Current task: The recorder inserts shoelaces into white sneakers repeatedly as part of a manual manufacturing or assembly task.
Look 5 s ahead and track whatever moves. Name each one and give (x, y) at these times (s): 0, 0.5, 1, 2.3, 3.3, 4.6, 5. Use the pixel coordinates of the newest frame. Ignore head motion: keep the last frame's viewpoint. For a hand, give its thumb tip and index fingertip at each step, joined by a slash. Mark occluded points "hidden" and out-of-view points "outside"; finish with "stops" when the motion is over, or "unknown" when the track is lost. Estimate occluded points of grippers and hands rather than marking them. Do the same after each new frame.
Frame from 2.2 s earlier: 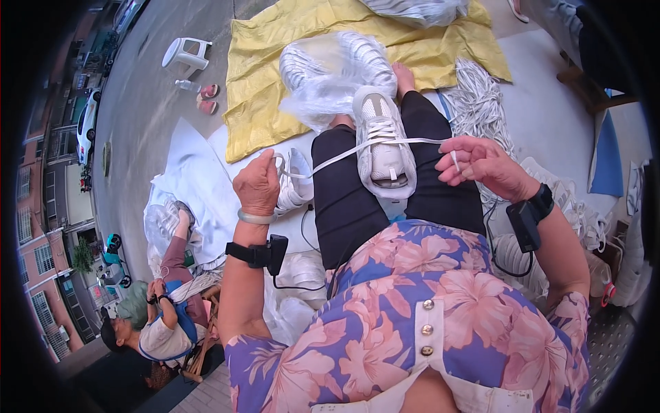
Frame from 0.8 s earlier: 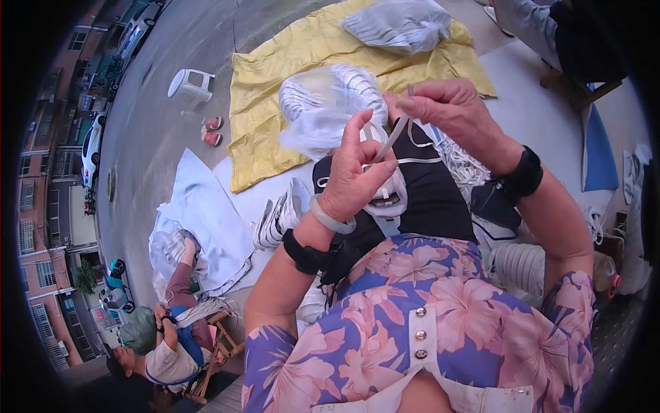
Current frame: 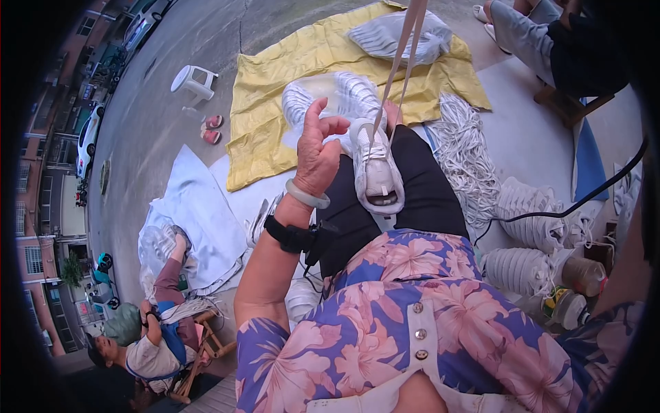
white sneaker upper: (376, 169) (376, 169) (376, 169) (359, 162) (365, 153) (365, 154) (359, 159)
white shoelace: (388, 93) (380, 146) (442, 147) (376, 177) (373, 162) (373, 161) (374, 180)
left hand: (330, 146)/(324, 104) (436, 34)/outside (432, 168)/(429, 173) (425, 230)/(414, 230) (408, 220)/(394, 228) (412, 225)/(401, 229) (411, 227)/(402, 230)
right hand: (382, 107)/(382, 106) (384, 103)/(386, 101) (555, 23)/(545, 24) (380, 156)/(383, 153) (387, 157)/(386, 154) (380, 140)/(382, 139) (366, 156)/(368, 155)

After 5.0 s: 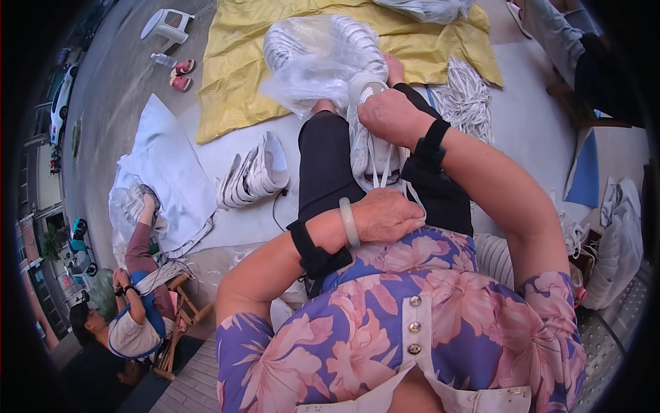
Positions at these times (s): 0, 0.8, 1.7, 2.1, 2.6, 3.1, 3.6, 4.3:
white shoelace: (379, 155) (384, 155) (380, 156) (381, 144) (381, 136) (379, 141) (383, 167) (383, 151)
left hand: (420, 224)/(407, 224) (418, 223)/(407, 222) (422, 220)/(409, 219) (424, 220)/(410, 221) (421, 209)/(405, 209) (420, 215)/(409, 215) (419, 216)/(405, 215) (419, 219)/(404, 219)
right hand: (371, 120)/(374, 119) (383, 112)/(387, 109) (376, 108)/(382, 103) (373, 105)/(369, 103) (378, 105)/(376, 101) (382, 122)/(385, 116) (384, 142)/(386, 139) (362, 110)/(365, 100)

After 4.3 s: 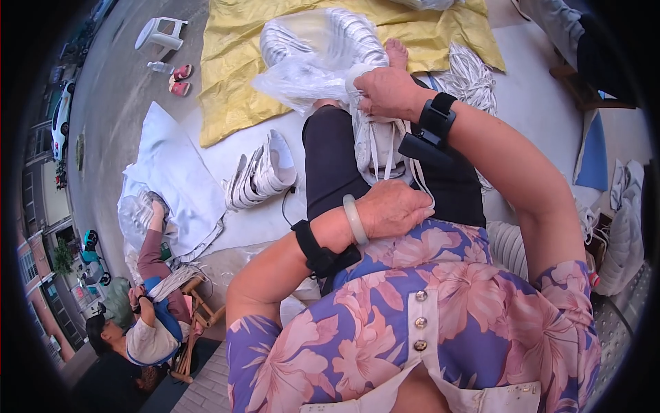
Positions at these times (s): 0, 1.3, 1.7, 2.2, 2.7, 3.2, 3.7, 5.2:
white shoelace: (388, 145) (378, 125) (380, 130) (379, 127) (379, 121) (382, 117) stops
left hand: (429, 213)/(413, 213) (430, 212)/(416, 213) (434, 213)/(421, 213) (436, 211)/(423, 213) (436, 210)/(423, 210) (380, 168)/(376, 168) (373, 159)/(368, 161) (376, 138)/(371, 136)
right hand: (364, 103)/(366, 93) (388, 106)/(391, 104) (388, 112)/(388, 107) (389, 109)/(391, 106) (392, 109)/(395, 103) (400, 128)/(407, 127) (400, 123)/(405, 123) (409, 126)/(416, 126)

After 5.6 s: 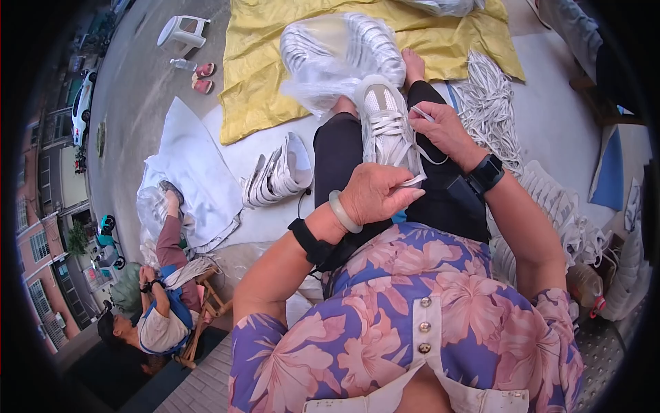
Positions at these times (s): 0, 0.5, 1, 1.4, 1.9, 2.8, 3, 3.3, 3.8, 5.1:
white shoelace: (390, 128) (395, 127) (393, 132) (393, 133) (391, 134) (387, 134) (400, 141) (416, 167) (386, 146) (393, 146)
left hand: (416, 193)/(409, 189) (381, 124)/(378, 125) (376, 126)/(375, 122) (381, 124)/(380, 123) (380, 125)/(374, 127) (372, 123)/(366, 125) (382, 152)/(382, 142) (424, 215)/(430, 207) (437, 231)/(438, 230) (449, 249)/(457, 247)
right hand: (412, 122)/(413, 123) (395, 123)/(394, 118) (395, 122)/(395, 118) (393, 124)/(394, 122) (394, 125)/(394, 120) (399, 119)/(401, 119) (432, 105)/(433, 115) (457, 126)/(460, 138) (395, 141)/(393, 138) (415, 141)/(419, 144)

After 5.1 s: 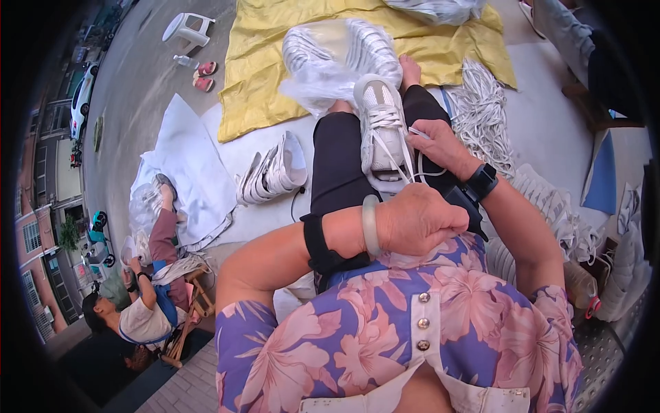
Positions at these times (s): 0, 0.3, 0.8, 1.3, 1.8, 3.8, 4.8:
white shoelace: (390, 134) (391, 135) (394, 137) (413, 141) (389, 129) (383, 127) (390, 121)
left hand: (445, 230)/(453, 228) (442, 242)/(458, 243) (454, 266)/(473, 264) (393, 241)/(408, 225) (283, 151)/(283, 144) (272, 200)/(272, 219) (363, 133)/(364, 138)
right hand: (410, 134)/(414, 137) (401, 145)/(408, 150) (414, 158)/(415, 165) (468, 156)/(466, 155) (513, 152)/(504, 143) (518, 169)/(512, 178) (415, 125)/(415, 131)

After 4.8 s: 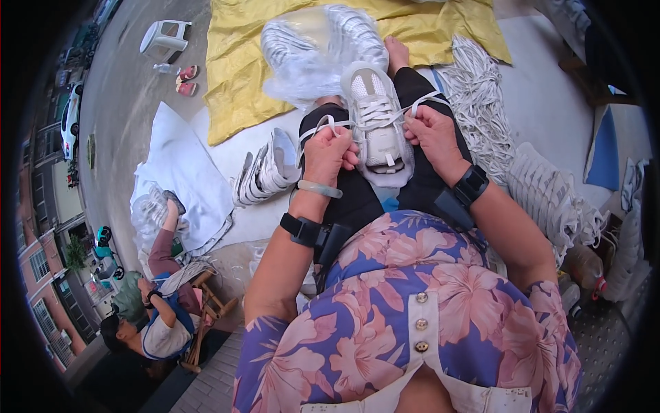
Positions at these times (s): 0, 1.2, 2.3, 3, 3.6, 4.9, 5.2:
white shoelace: (377, 116) (373, 114) (368, 108) (350, 117) (376, 118) (379, 112) (374, 113)
left hand: (350, 131)/(351, 135) (351, 121)/(349, 120) (375, 144)/(355, 116) (357, 137)/(359, 125) (458, 152)/(455, 145) (367, 140)/(365, 134) (368, 139)/(366, 132)
right hand: (406, 117)/(406, 123) (389, 149)/(380, 140) (385, 131)/(375, 119) (372, 133)/(370, 131) (480, 157)/(487, 158) (383, 147)/(392, 124) (389, 141)/(387, 124)

